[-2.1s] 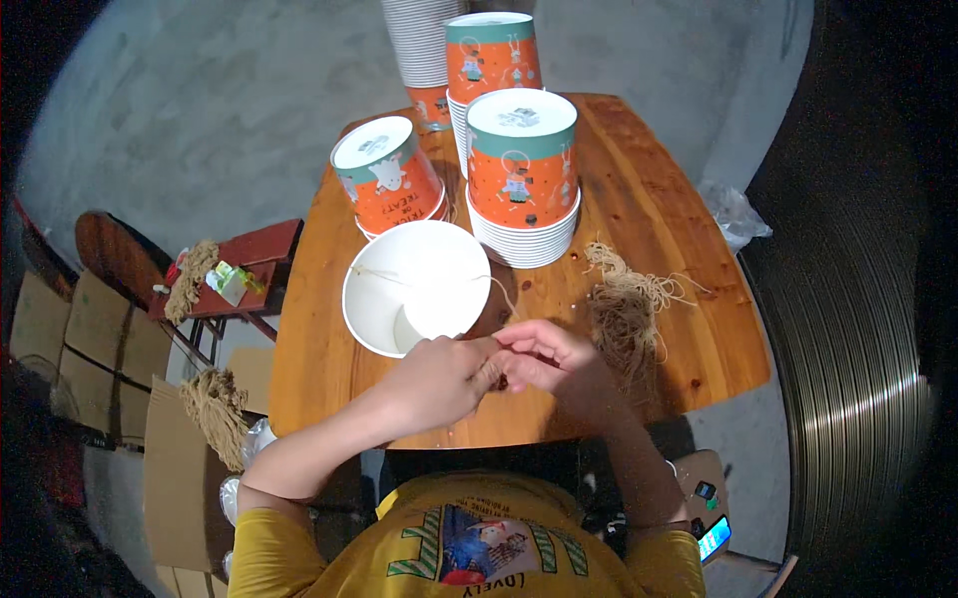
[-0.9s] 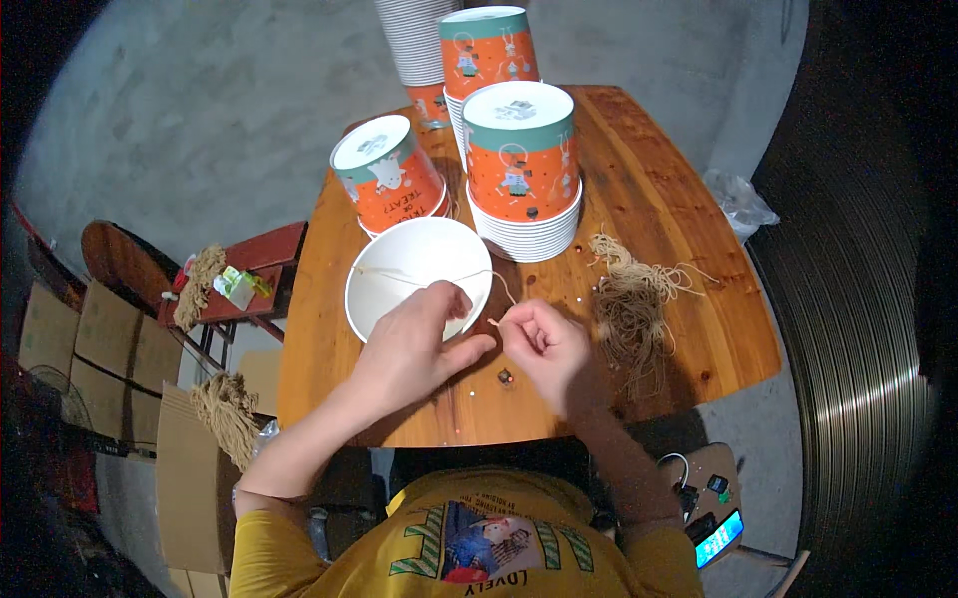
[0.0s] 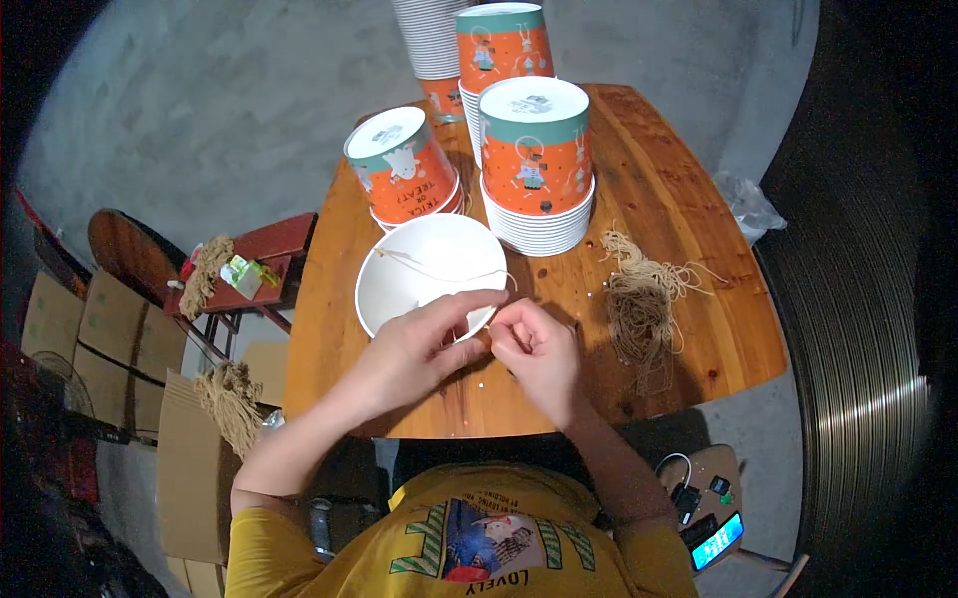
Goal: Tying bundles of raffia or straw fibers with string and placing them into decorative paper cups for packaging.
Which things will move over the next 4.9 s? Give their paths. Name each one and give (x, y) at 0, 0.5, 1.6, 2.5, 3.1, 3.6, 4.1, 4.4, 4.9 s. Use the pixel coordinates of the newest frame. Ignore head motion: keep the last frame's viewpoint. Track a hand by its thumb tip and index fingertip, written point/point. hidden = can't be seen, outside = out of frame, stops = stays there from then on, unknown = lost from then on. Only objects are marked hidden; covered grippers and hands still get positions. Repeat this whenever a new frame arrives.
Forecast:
orange and teal paper cup: (431, 286) (427, 283) (427, 284) (441, 286) (443, 286) (449, 292) (454, 288) stops
tan twine string: (470, 278) (475, 266) (468, 275) (489, 276) (486, 278) (502, 274) (498, 265) (495, 264) (475, 262)
left hand: (480, 350)/(492, 304) (474, 341)/(470, 328) (472, 346)/(473, 301) (468, 304)/(464, 298) (493, 311)/(500, 280) (513, 292)/(515, 293) (534, 303)/(535, 302) (533, 306)/(536, 311) (526, 303)/(529, 310)
right hand: (493, 333)/(500, 332) (489, 341)/(494, 340) (489, 324)/(496, 321) (517, 318)/(520, 311) (492, 297)/(492, 296) (533, 287)/(532, 273) (518, 261)/(512, 258) (538, 252)/(536, 251) (545, 314)/(556, 308)

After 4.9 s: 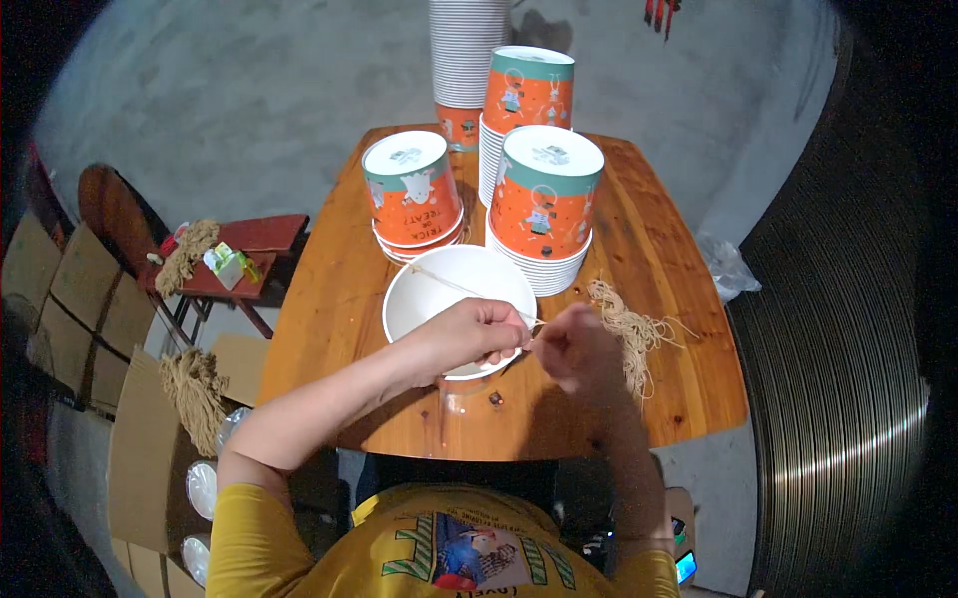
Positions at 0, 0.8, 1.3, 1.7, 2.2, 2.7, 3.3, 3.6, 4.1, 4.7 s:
tan twine string: (479, 295) (462, 291) (447, 290) (446, 289) (450, 293) (453, 293) stops
left hand: (523, 340)/(524, 346) (518, 345)/(517, 325) (514, 340)/(519, 323) (513, 339)/(518, 324) (517, 346)/(518, 338) (514, 340)/(513, 335) (521, 344)/(522, 314) (524, 342)/(523, 312) (529, 338)/(521, 315) (525, 348)/(521, 325)

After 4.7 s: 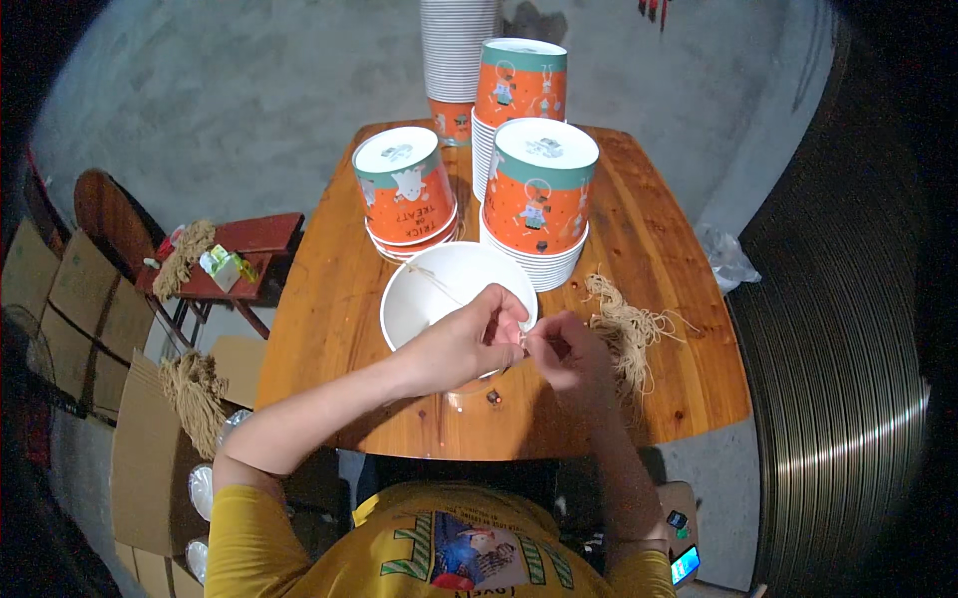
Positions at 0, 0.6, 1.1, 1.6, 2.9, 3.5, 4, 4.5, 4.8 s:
orange and teal paper cup: (458, 315) (451, 314) (450, 313) (459, 313) (459, 311) (465, 309) (470, 310) (399, 347) (344, 163)
tan twine string: (452, 296) (447, 289) (449, 291) (458, 289) (469, 289) (474, 293) (509, 295) (448, 294) hidden
left hand: (521, 346)/(517, 323) (494, 345)/(495, 344) (499, 344)/(495, 336) (492, 345)/(484, 339) (483, 360)/(475, 352) (487, 344)/(480, 350) (496, 379)/(496, 368) (391, 302)/(405, 274) (213, 232)/(221, 209)
right hand: (533, 342)/(539, 339) (527, 347)/(534, 346) (517, 352)/(518, 339) (523, 357)/(528, 357) (508, 313)/(506, 306) (499, 313)/(494, 305) (525, 282)/(524, 275) (484, 319)/(482, 313) (432, 173)/(434, 191)

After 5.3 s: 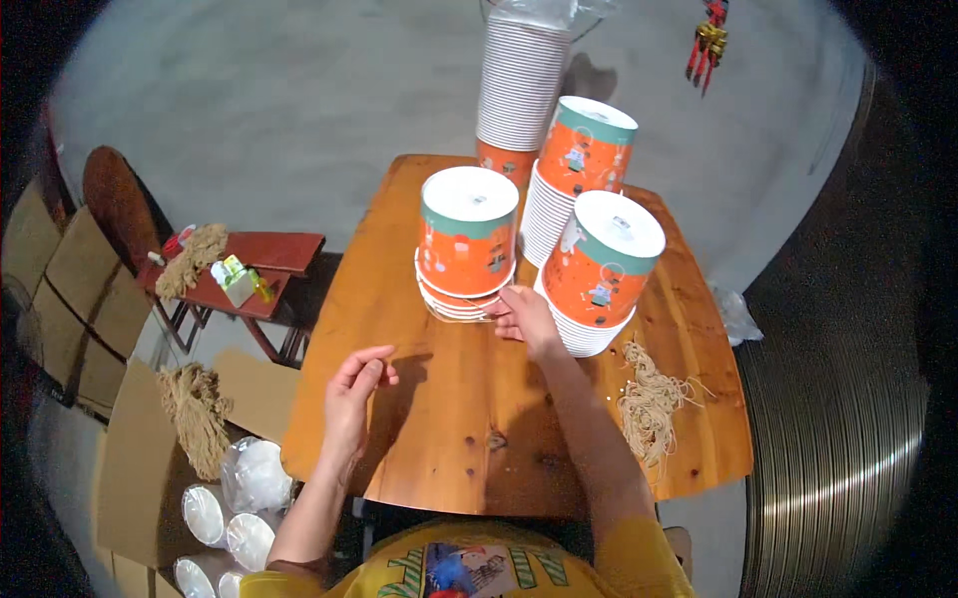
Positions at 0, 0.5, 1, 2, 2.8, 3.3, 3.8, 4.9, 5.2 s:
orange and teal paper cup: (602, 260) (597, 261) (599, 251) (554, 373) (518, 364) (537, 374) (533, 373) (528, 380) (525, 376)
tan twine string: hidden hidden hidden (694, 383) (705, 368) (670, 399) (564, 456) (555, 414) (552, 414)
left hand: (377, 363)/(389, 352) (524, 364)/(528, 328) (552, 359)/(556, 312) (550, 458)/(573, 436) (503, 441)/(536, 415) (539, 432)/(553, 396) (555, 465)/(556, 457) (513, 399)/(522, 380) (512, 402)/(514, 389)
right hand: (506, 289)/(499, 297) (617, 256)/(623, 245) (631, 235)/(638, 229) (701, 406)/(698, 403) (731, 352)/(725, 349) (673, 364)/(669, 360) (575, 456)/(579, 453) (566, 430)/(568, 431) (560, 429)/(563, 427)

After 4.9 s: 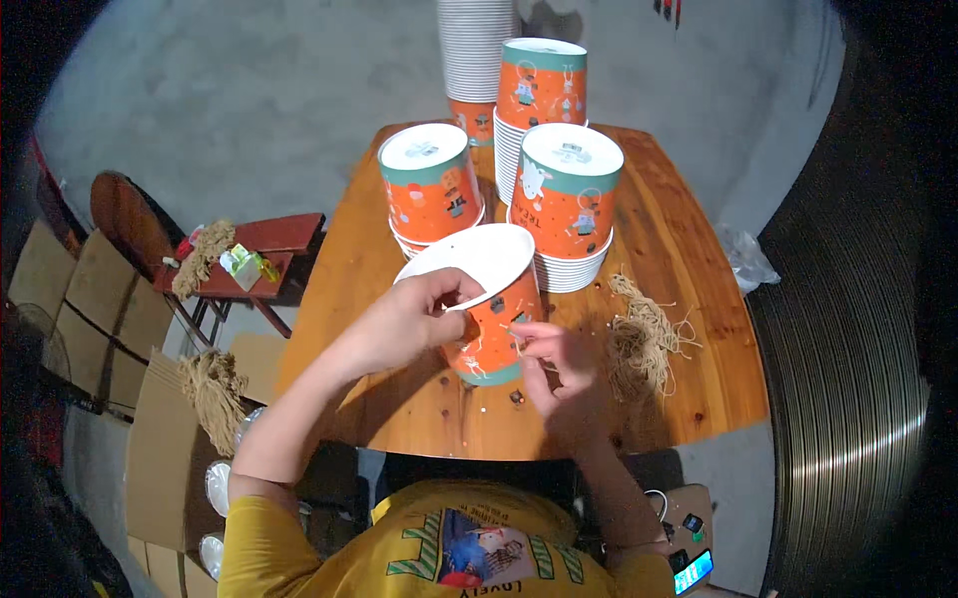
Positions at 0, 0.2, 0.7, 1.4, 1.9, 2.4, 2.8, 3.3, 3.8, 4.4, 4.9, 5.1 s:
orange and teal paper cup: (479, 302) (475, 298) (485, 296) (489, 296) (490, 297) (498, 297) (511, 298) (495, 302) (497, 302) (497, 310) (501, 310) (510, 311)
tan twine string: (515, 339) (513, 340) (497, 357) (516, 342) (524, 339) (537, 346) (545, 349) (547, 344) (547, 313) (566, 319) (556, 335) (572, 325)
left hand: (462, 321)/(474, 303) (462, 325)/(465, 312) (488, 341)/(489, 326) (500, 352)/(515, 321) (505, 354)/(523, 325) (520, 357)/(532, 329) (522, 349)/(543, 335) (536, 346)/(530, 346) (549, 296)/(546, 303) (549, 340)/(560, 333) (568, 339)/(573, 329) (565, 346)/(567, 346)
right hand: (529, 358)/(531, 358) (524, 357)/(525, 354) (509, 366)/(512, 359) (524, 352)/(528, 357) (534, 347)/(531, 355) (546, 357)/(543, 361) (549, 356)/(544, 363) (542, 354)/(542, 356) (560, 341)/(566, 334) (576, 314)/(576, 305) (564, 308)/(561, 296) (576, 295)/(574, 284)

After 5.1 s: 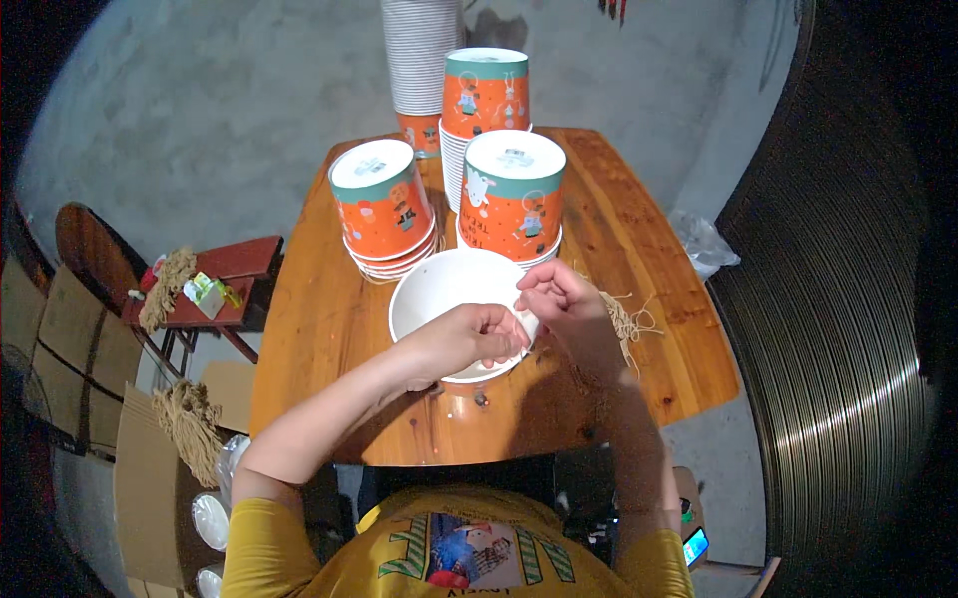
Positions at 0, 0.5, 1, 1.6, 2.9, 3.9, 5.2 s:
tan twine string: (524, 326) (523, 331) (497, 354) (518, 337) (524, 339) (513, 343) (522, 337)
left hand: (519, 347)/(522, 346) (517, 337)/(520, 342) (519, 336)/(522, 332) (509, 344)/(513, 321) (507, 344)/(508, 339) (503, 339)/(503, 336) (517, 341)/(516, 319)
right hand: (525, 297)/(522, 286) (532, 344)/(540, 339) (511, 358)/(517, 354) (533, 335)/(535, 329) (527, 344)/(540, 340) (516, 349)/(531, 348) (534, 343)/(537, 332)

